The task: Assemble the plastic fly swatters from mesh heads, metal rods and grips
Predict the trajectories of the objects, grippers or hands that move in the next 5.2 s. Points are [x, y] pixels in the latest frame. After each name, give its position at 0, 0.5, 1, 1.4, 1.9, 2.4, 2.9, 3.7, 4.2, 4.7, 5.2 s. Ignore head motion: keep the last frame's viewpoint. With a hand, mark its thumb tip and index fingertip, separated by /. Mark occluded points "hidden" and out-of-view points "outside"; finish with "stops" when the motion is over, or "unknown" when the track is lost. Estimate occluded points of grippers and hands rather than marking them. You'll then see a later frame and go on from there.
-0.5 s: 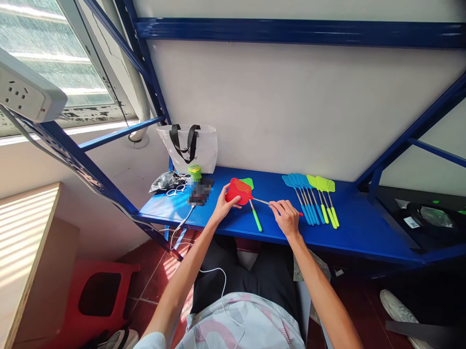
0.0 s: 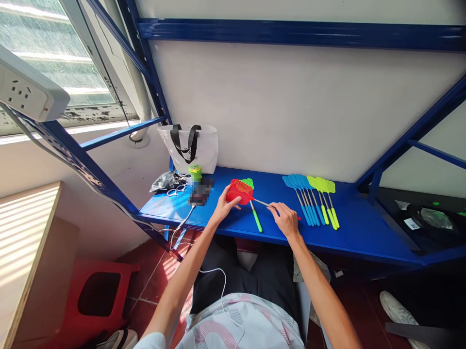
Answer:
red fly swatter: [256, 200] [257, 201] [257, 201] [255, 199] [242, 193] [257, 192] [258, 198] stops
left hand: [241, 197]/[235, 184] [242, 197]/[237, 183] [242, 197]/[235, 182] [240, 195]/[234, 184] [221, 185]/[215, 182] [250, 207]/[253, 201] [250, 208]/[251, 203] [247, 206]/[251, 200] [245, 206]/[244, 199] stops
right hand: [269, 207]/[266, 205] [269, 208]/[266, 206] [269, 207]/[265, 203] [266, 208]/[265, 200] [264, 209]/[265, 211] [269, 209]/[274, 218] [268, 207]/[267, 212] [262, 212]/[258, 203] stops

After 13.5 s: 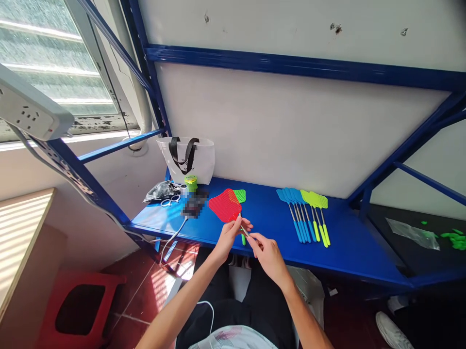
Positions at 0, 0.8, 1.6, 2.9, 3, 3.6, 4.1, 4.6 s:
red fly swatter: [239, 224] [220, 214] [225, 211] [233, 212] [232, 212] [211, 208] [216, 209] [233, 212]
left hand: [242, 215]/[249, 223] [181, 193]/[191, 199] [203, 197]/[212, 204] [244, 218]/[249, 223] [243, 218]/[248, 223] [178, 191]/[184, 198] [177, 192]/[185, 199] [215, 200]/[224, 208]
right hand: [248, 236]/[247, 243] [283, 238]/[286, 244] [289, 237]/[287, 237] [251, 231]/[248, 237] [249, 232]/[247, 238] [299, 233]/[299, 239] [299, 233]/[297, 233] [284, 231]/[282, 232]

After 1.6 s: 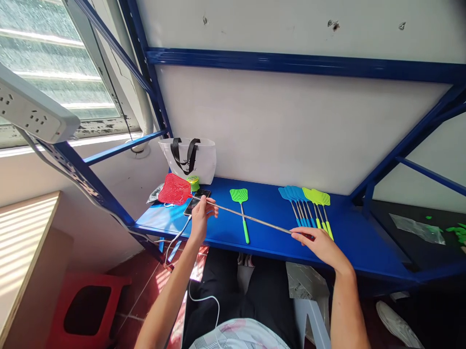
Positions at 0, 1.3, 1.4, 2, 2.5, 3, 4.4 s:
red fly swatter: [227, 209] [235, 209] [234, 210] [214, 207] [218, 208] [236, 210] [236, 214]
left hand: [206, 196]/[214, 203] [247, 216]/[252, 221] [246, 216]/[251, 221] [181, 190]/[186, 198] [180, 191]/[188, 199] [218, 199]/[226, 207] [238, 207]/[245, 214]
right hand: [292, 234]/[289, 234] [253, 229]/[251, 235] [252, 229]/[250, 236] [302, 229]/[302, 236] [302, 229]/[300, 230] [287, 228]/[284, 229] [259, 227]/[257, 234]

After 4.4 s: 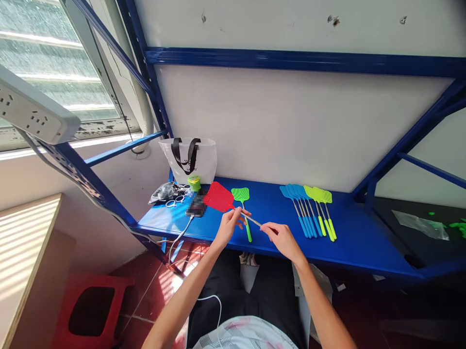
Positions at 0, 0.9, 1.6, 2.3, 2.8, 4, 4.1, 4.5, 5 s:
red fly swatter: [239, 212] [248, 212] [229, 207] [227, 209] [233, 209] [246, 211] stops
left hand: [240, 205]/[247, 212] [253, 215]/[257, 217] [222, 198]/[224, 202] [206, 193]/[209, 202] [206, 192]/[211, 200] [256, 218]/[262, 213] [254, 216]/[259, 214] [252, 214]/[257, 217] [250, 212]/[254, 218]
right hand: [262, 225]/[260, 232] [258, 224]/[253, 225] [264, 232]/[268, 244] [285, 232]/[289, 243] [299, 232]/[301, 240] [259, 221]/[256, 229] [259, 221]/[256, 228] [257, 223]/[254, 228] [255, 227]/[251, 233]

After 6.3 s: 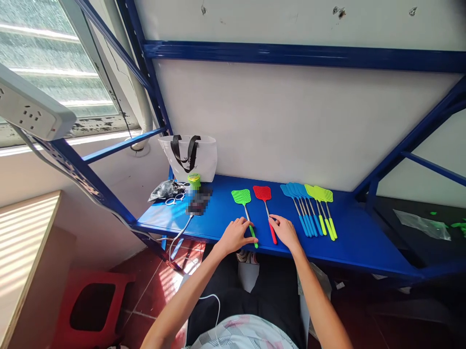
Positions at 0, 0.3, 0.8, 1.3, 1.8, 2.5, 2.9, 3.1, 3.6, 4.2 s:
left hand: [258, 238]/[253, 226] [247, 222]/[246, 218] [245, 220]/[247, 217] [245, 221]/[250, 213] [246, 222]/[251, 215] [246, 221]/[247, 216] [245, 221]/[247, 217] [246, 221]/[249, 217] [245, 221]/[248, 213] [248, 210]/[255, 214]
right hand: [270, 216]/[268, 216] [273, 213]/[270, 214] [273, 214]/[270, 216] [273, 215]/[269, 217] [273, 215]/[269, 217] [272, 214]/[269, 217] [256, 223]/[258, 228] [254, 229]/[252, 227] [256, 226]/[253, 226] [256, 222]/[251, 219]

